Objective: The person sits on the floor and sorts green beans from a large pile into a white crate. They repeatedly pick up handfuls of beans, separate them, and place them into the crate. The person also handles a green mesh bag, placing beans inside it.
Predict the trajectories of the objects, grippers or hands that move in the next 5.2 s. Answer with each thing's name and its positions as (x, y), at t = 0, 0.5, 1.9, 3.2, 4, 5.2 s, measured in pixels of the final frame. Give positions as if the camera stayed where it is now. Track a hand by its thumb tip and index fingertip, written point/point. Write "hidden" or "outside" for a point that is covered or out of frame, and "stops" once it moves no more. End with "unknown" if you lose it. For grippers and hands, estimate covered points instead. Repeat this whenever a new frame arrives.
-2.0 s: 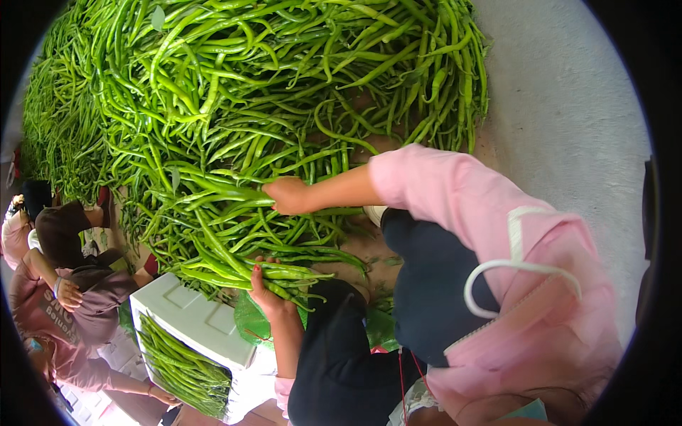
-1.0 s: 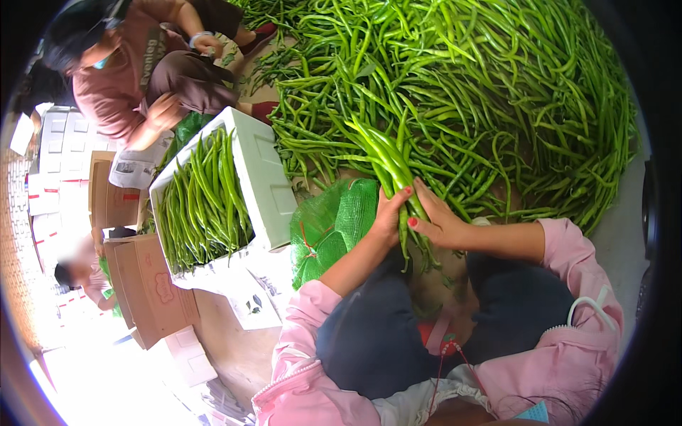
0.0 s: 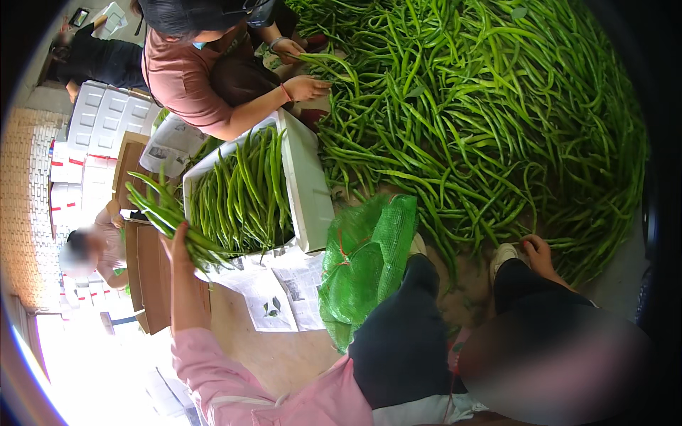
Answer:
bunch of long green beans: (179, 226) (222, 196) hidden hidden hidden hidden
left hand: (185, 224)/(172, 218) (231, 204)/(209, 194) (226, 218)/(223, 211) (213, 194)/(211, 191) (230, 194)/(226, 193) (221, 205)/(210, 198)

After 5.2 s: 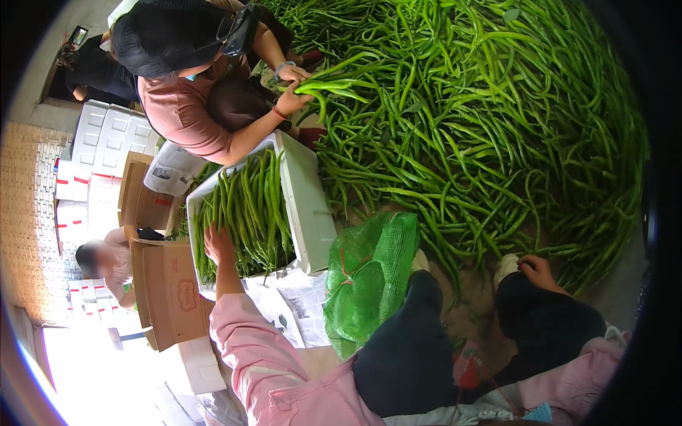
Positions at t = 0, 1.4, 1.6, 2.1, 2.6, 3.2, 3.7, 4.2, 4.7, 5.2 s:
left hand: (226, 227)/(216, 220) (241, 207)/(228, 204) (261, 194)/(241, 184) (369, 290)/(361, 274) (377, 288)/(373, 271) (384, 285)/(383, 272) (382, 288)/(379, 277) (380, 285)/(374, 275) (382, 284)/(379, 275) (391, 283)/(384, 272)
right hand: (524, 265)/(520, 262) (522, 264)/(519, 262) (520, 264)/(519, 261) (497, 188)/(498, 175) (471, 184)/(471, 158) (471, 197)/(461, 181) (485, 160)/(484, 152) (500, 119)/(497, 117) (497, 188)/(487, 178) (540, 246)/(539, 237)

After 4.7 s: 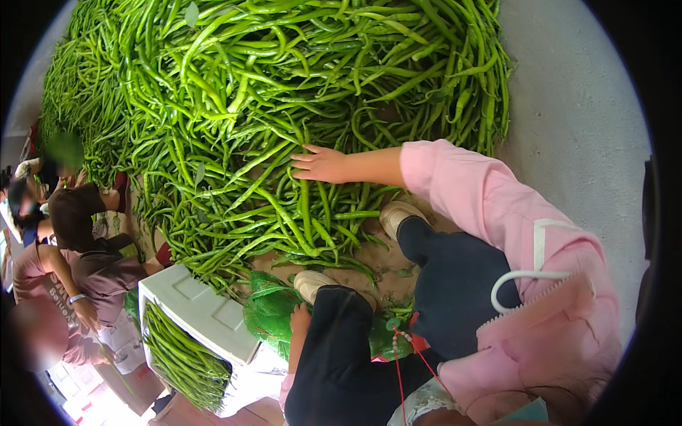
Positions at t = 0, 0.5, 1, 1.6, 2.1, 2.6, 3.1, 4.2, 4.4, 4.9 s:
bunch of long green beans: hidden (363, 176) (276, 225) (272, 273) (271, 278) (270, 282) (286, 274) (278, 274) (262, 278) (263, 284)
left hand: (310, 313)/(302, 308) (314, 309)/(302, 304) (283, 256)/(282, 242) (263, 265)/(269, 251) (261, 269)/(258, 256) (260, 271)/(265, 259) (276, 261)/(278, 251) (284, 263)/(281, 260) (261, 269)/(266, 259) (269, 271)/(267, 270)
right hand: (309, 173)/(293, 175) (395, 179)/(388, 169) (307, 241)/(297, 238) (267, 213)/(276, 209) (265, 196)/(258, 186) (307, 201)/(300, 203) (310, 201)/(309, 181) (287, 191)/(286, 190) (290, 170)/(277, 162) (286, 200)/(275, 202)

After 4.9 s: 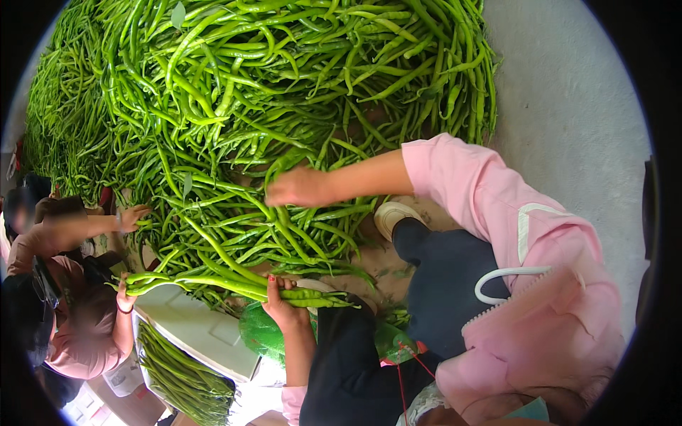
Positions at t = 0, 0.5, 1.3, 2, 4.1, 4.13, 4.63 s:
bunch of long green beans: hidden hidden hidden hidden (283, 247) (263, 255) (260, 282)
left hand: (272, 277)/(270, 275) (273, 278)/(269, 271) (278, 278)/(275, 265) (288, 297)/(283, 287) (277, 254)/(264, 240) (273, 257)/(260, 247) (249, 275)/(255, 263)
right hand: (289, 202)/(277, 204) (276, 167)/(274, 158) (315, 282)/(297, 285) (290, 233)/(279, 221) (293, 231)/(292, 226) (279, 216)/(279, 213) (257, 223)/(257, 216)

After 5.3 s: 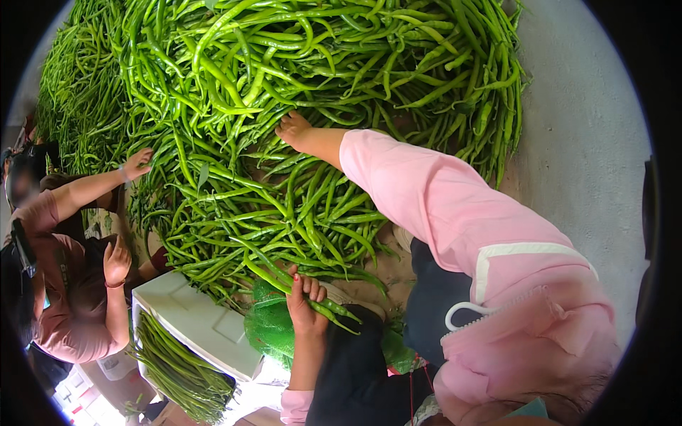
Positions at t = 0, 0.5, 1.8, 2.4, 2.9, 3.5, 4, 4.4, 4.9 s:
bunch of long green beans: (298, 292) (295, 289) (308, 286) (308, 286) (304, 282) (311, 279) (319, 280) (300, 294) (301, 294)
left hand: (296, 276)/(295, 266) (287, 276)/(288, 268) (306, 268)/(300, 261) (308, 268)/(302, 261) (311, 270)/(310, 268) (323, 270)/(319, 269) (324, 268)/(318, 262) (298, 277)/(299, 275) (309, 282)/(301, 278)
right hand: (291, 134)/(280, 126) (312, 157)/(304, 156) (313, 211)/(316, 199) (310, 234)/(320, 225) (321, 221)/(323, 199) (334, 184)/(338, 168) (327, 270)/(327, 261) (318, 200)/(325, 181) (326, 258)/(335, 250)

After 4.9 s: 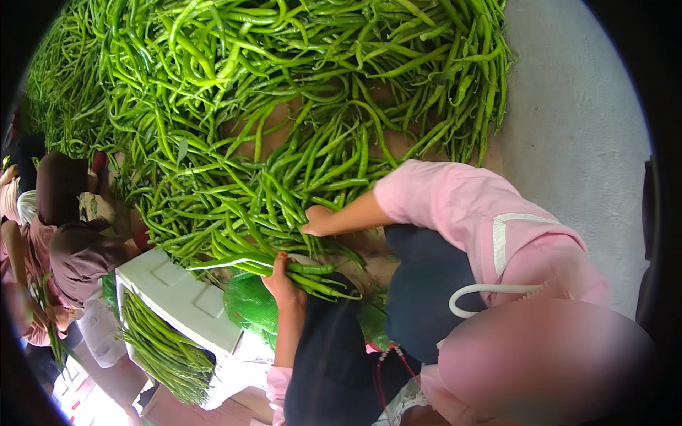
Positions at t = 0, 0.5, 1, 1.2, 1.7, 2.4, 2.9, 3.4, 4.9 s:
bunch of long green beans: (275, 266) (273, 252) (164, 370) (145, 375) (145, 351) (140, 345) (148, 350) (147, 341) hidden
left hand: (283, 254)/(275, 250) (295, 246)/(283, 237) (181, 359)/(170, 360) (155, 369)/(150, 368) (156, 345)/(140, 357) (152, 337)/(135, 336) (167, 357)/(155, 353) (162, 341)/(143, 334) (163, 319)/(145, 312)
right hand: (302, 231)/(311, 223) (305, 279)/(287, 235) (393, 198)/(389, 197) (400, 193)/(395, 190) (405, 194)/(399, 191) (402, 196)/(397, 192) (398, 199)/(392, 195) (405, 197)/(400, 192) (387, 178)/(382, 174)

